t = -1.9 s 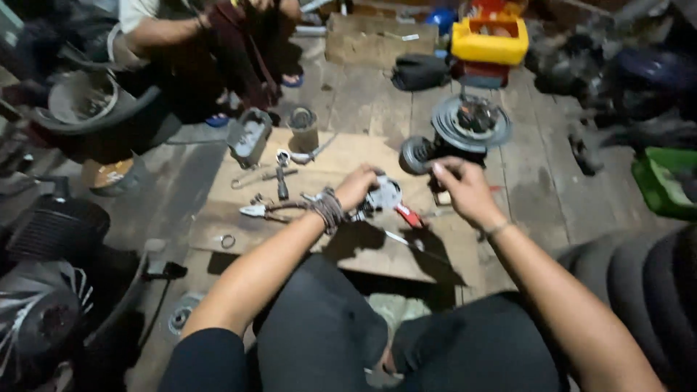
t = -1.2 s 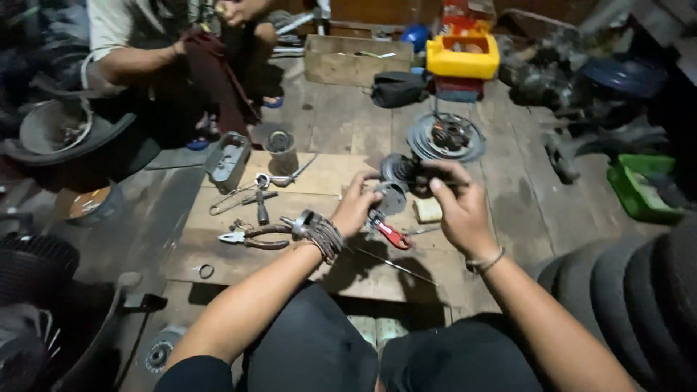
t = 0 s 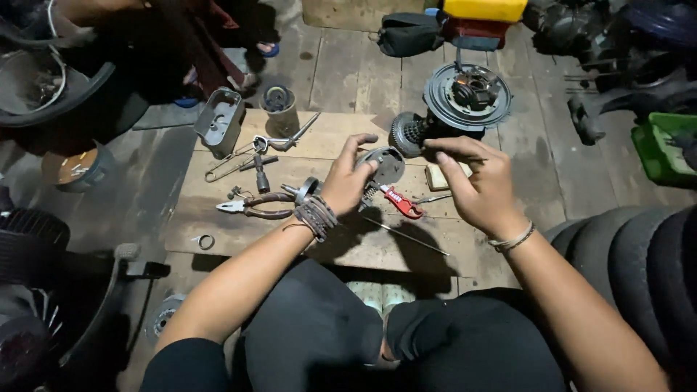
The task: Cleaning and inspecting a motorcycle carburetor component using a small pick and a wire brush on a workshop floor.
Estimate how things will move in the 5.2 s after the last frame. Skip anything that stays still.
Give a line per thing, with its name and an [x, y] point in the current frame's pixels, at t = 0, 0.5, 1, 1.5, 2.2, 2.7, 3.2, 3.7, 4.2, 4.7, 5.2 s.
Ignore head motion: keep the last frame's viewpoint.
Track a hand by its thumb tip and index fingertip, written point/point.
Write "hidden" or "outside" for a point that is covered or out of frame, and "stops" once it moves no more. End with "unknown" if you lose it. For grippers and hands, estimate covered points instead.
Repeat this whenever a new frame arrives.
round grey metal component: [383, 169] [386, 172] [402, 162] [411, 171] [433, 167] [428, 181] [413, 172] [415, 171] [417, 174] [413, 176] [400, 163]
thin metal pick: [455, 157] [408, 174] [498, 155] [489, 152] [491, 161] [456, 172] [451, 170] [472, 176] [482, 164] [439, 180] [461, 159]
left hand: [377, 163]/[379, 138] [385, 169]/[383, 144] [397, 157]/[396, 127] [401, 161]/[405, 144] [427, 165]/[428, 139] [426, 174]/[426, 153] [406, 164]/[407, 146] [406, 167]/[412, 139] [406, 164]/[410, 142] [411, 168]/[413, 146] [389, 155]/[391, 136]
right hand: [443, 150]/[426, 142] [411, 177]/[400, 170] [484, 145]/[470, 135] [476, 147]/[466, 140] [481, 156]/[472, 149] [458, 170]/[449, 164] [453, 172]/[444, 167] [456, 170]/[448, 164] [475, 160]/[466, 155] [444, 183]/[431, 177] [462, 166]/[451, 159]

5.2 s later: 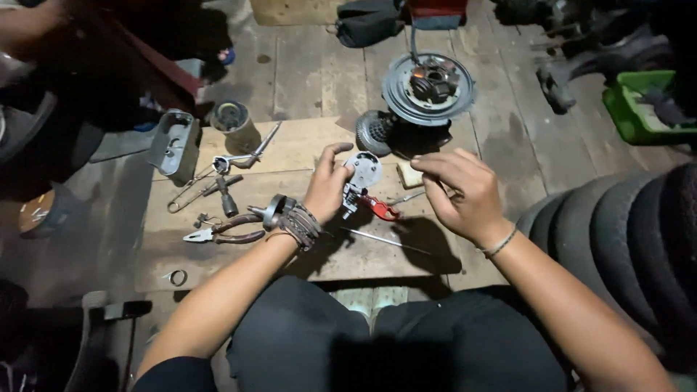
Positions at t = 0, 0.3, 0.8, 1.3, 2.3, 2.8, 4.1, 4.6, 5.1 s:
round grey metal component: [364, 172] [375, 174] [368, 171] [381, 184] [382, 184] [380, 191] [381, 199] [384, 207] [385, 205]
thin metal pick: [419, 167] [414, 180] [426, 147] [411, 178] [452, 164] [449, 165] [453, 161] [458, 164] [460, 167]
left hand: [349, 165]/[351, 144] [362, 172]/[366, 141] [355, 167]/[356, 145] [369, 178]/[374, 153] [370, 181]/[375, 151] [367, 183]/[375, 155] [367, 192]/[383, 164] [369, 199]/[384, 168] [373, 199]/[389, 166]
right hand: [422, 174]/[409, 168] [411, 183]/[399, 180] [434, 167]/[420, 161] [416, 184]/[402, 180] [435, 165]/[426, 157] [432, 167]/[424, 156] [441, 165]/[432, 156] [445, 167]/[437, 157] [440, 172]/[430, 162]

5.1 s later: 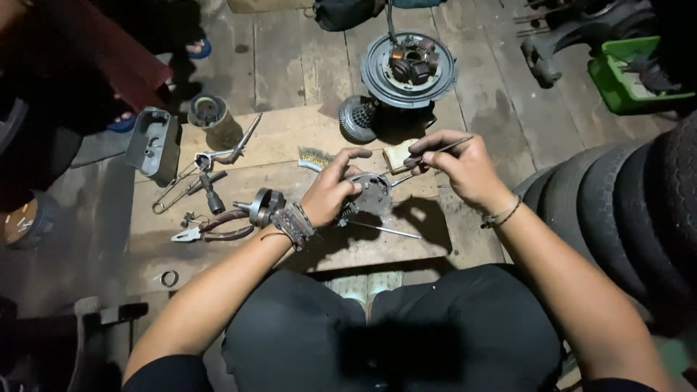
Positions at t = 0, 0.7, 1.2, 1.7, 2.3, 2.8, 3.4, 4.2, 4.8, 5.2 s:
round grey metal component: [369, 193] [362, 179] [385, 186] [389, 183] [373, 179] [360, 180] [368, 190] [346, 182] [309, 169] [316, 163]
thin metal pick: [441, 149] [450, 143] [458, 157] [452, 166] [453, 153] [435, 149] [429, 154] [427, 153] [388, 149] [362, 115]
left hand: [357, 187]/[371, 152] [348, 177]/[358, 143] [376, 182]/[378, 158] [382, 177]/[381, 156] [365, 174]/[364, 152] [349, 172]/[355, 144] [354, 183]/[369, 146] [333, 176]/[347, 143] [292, 161]/[303, 132] [294, 152]/[304, 132]
right hand: [422, 155]/[412, 146] [436, 146]/[426, 136] [454, 157]/[445, 148] [449, 167]/[439, 164] [449, 154]/[441, 144] [435, 147]/[426, 140] [416, 156]/[407, 147] [419, 155]/[409, 146] [374, 150]/[367, 140] [357, 113]/[350, 105]

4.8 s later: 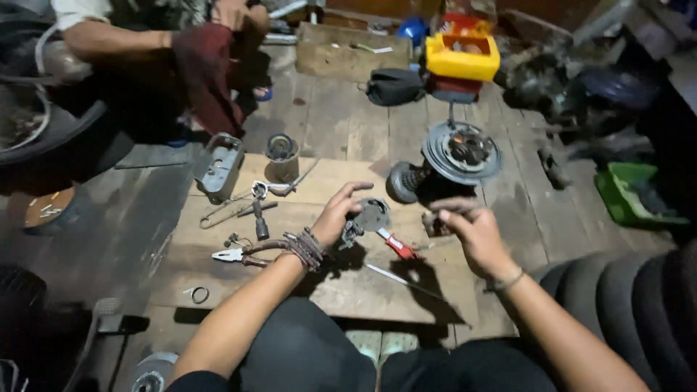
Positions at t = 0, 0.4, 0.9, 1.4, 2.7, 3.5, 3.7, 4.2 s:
round grey metal component: [370, 216] [369, 212] [408, 221] [436, 216] [402, 204] [414, 230] [416, 230] [401, 218]
thin metal pick: [452, 213] [430, 180] [497, 203] [516, 214] [491, 210] [495, 226] [484, 226] [506, 210]
left hand: [358, 205]/[371, 183] [354, 198]/[363, 183] [404, 211]/[411, 183] [435, 219]/[436, 179] [395, 196]/[394, 162] [413, 215]/[411, 208] [418, 216]/[415, 208] [397, 202]/[397, 194]
right hand: [441, 211]/[433, 202] [427, 177]/[420, 170] [500, 199]/[488, 192] [506, 212]/[496, 207] [487, 207]/[479, 203] [489, 221]/[486, 225] [475, 227]/[473, 228] [506, 206]/[497, 206]

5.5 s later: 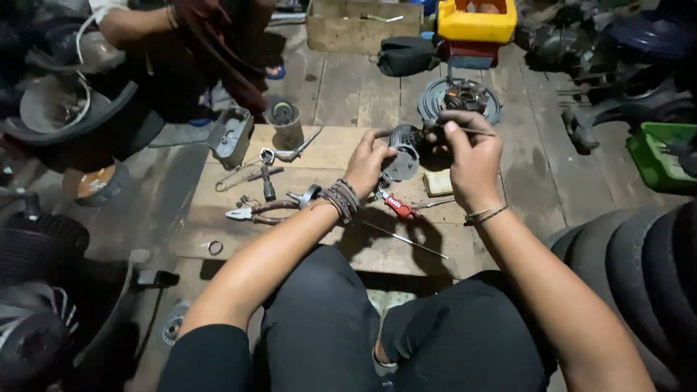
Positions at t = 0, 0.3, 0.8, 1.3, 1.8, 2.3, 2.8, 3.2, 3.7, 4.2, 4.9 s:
round grey metal component: [399, 166] [400, 166] [394, 163] [411, 155] [420, 141] [437, 153] [433, 159] [418, 156] [409, 167] [411, 170] [425, 171]
thin metal pick: [460, 128] [464, 133] [469, 139] [470, 136] [484, 137] [489, 143] [488, 125] [480, 127] [482, 131] [500, 127] [478, 133]
left hand: [400, 151]/[395, 132] [397, 150]/[390, 130] [386, 148]/[378, 132] [398, 142]/[390, 128] [419, 135]/[402, 97] [435, 149]/[425, 117] [429, 156]/[427, 119] [417, 150]/[419, 109] [406, 160]/[416, 124] [407, 164]/[421, 129] [421, 168]/[436, 130]
right hand: [454, 121]/[447, 114] [463, 126]/[455, 118] [463, 137]/[457, 127] [457, 128]/[450, 120] [478, 136]/[471, 128] [471, 134]/[464, 130] [482, 118]/[476, 113] [487, 116]/[479, 114] [494, 118]/[487, 110] [508, 119]/[501, 113] [491, 125]/[483, 121]

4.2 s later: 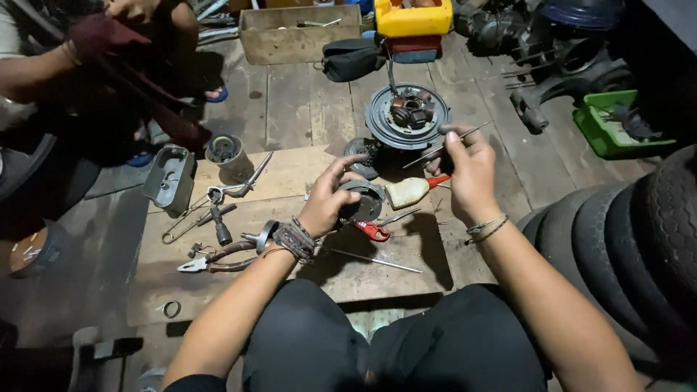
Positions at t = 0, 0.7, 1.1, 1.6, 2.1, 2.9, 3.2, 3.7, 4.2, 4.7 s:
round grey metal component: [362, 203] [375, 205] [372, 195] [371, 195] [358, 185] [365, 192] [366, 193] [371, 197] [374, 200] [362, 192]
thin metal pick: [446, 144] [425, 152] [440, 152] [426, 167] [442, 152] [435, 158] [433, 162] [430, 161] [444, 160] [431, 156]
left hand: [356, 198]/[365, 156] [370, 203]/[381, 157] [374, 199]/[369, 150] [376, 201]/[370, 153] [359, 184]/[348, 145] [359, 185]/[358, 149] [358, 181]/[359, 147] [367, 189]/[369, 155] [374, 192]/[373, 154] [348, 179]/[354, 146]
right hand: [452, 135]/[445, 129] [437, 143]/[428, 138] [428, 152]/[421, 142] [400, 174]/[401, 165] [418, 158]/[420, 149] [406, 164]/[405, 157] [406, 166]/[403, 162] [411, 165]/[407, 162] [417, 160]/[411, 157] [410, 163]/[402, 147]

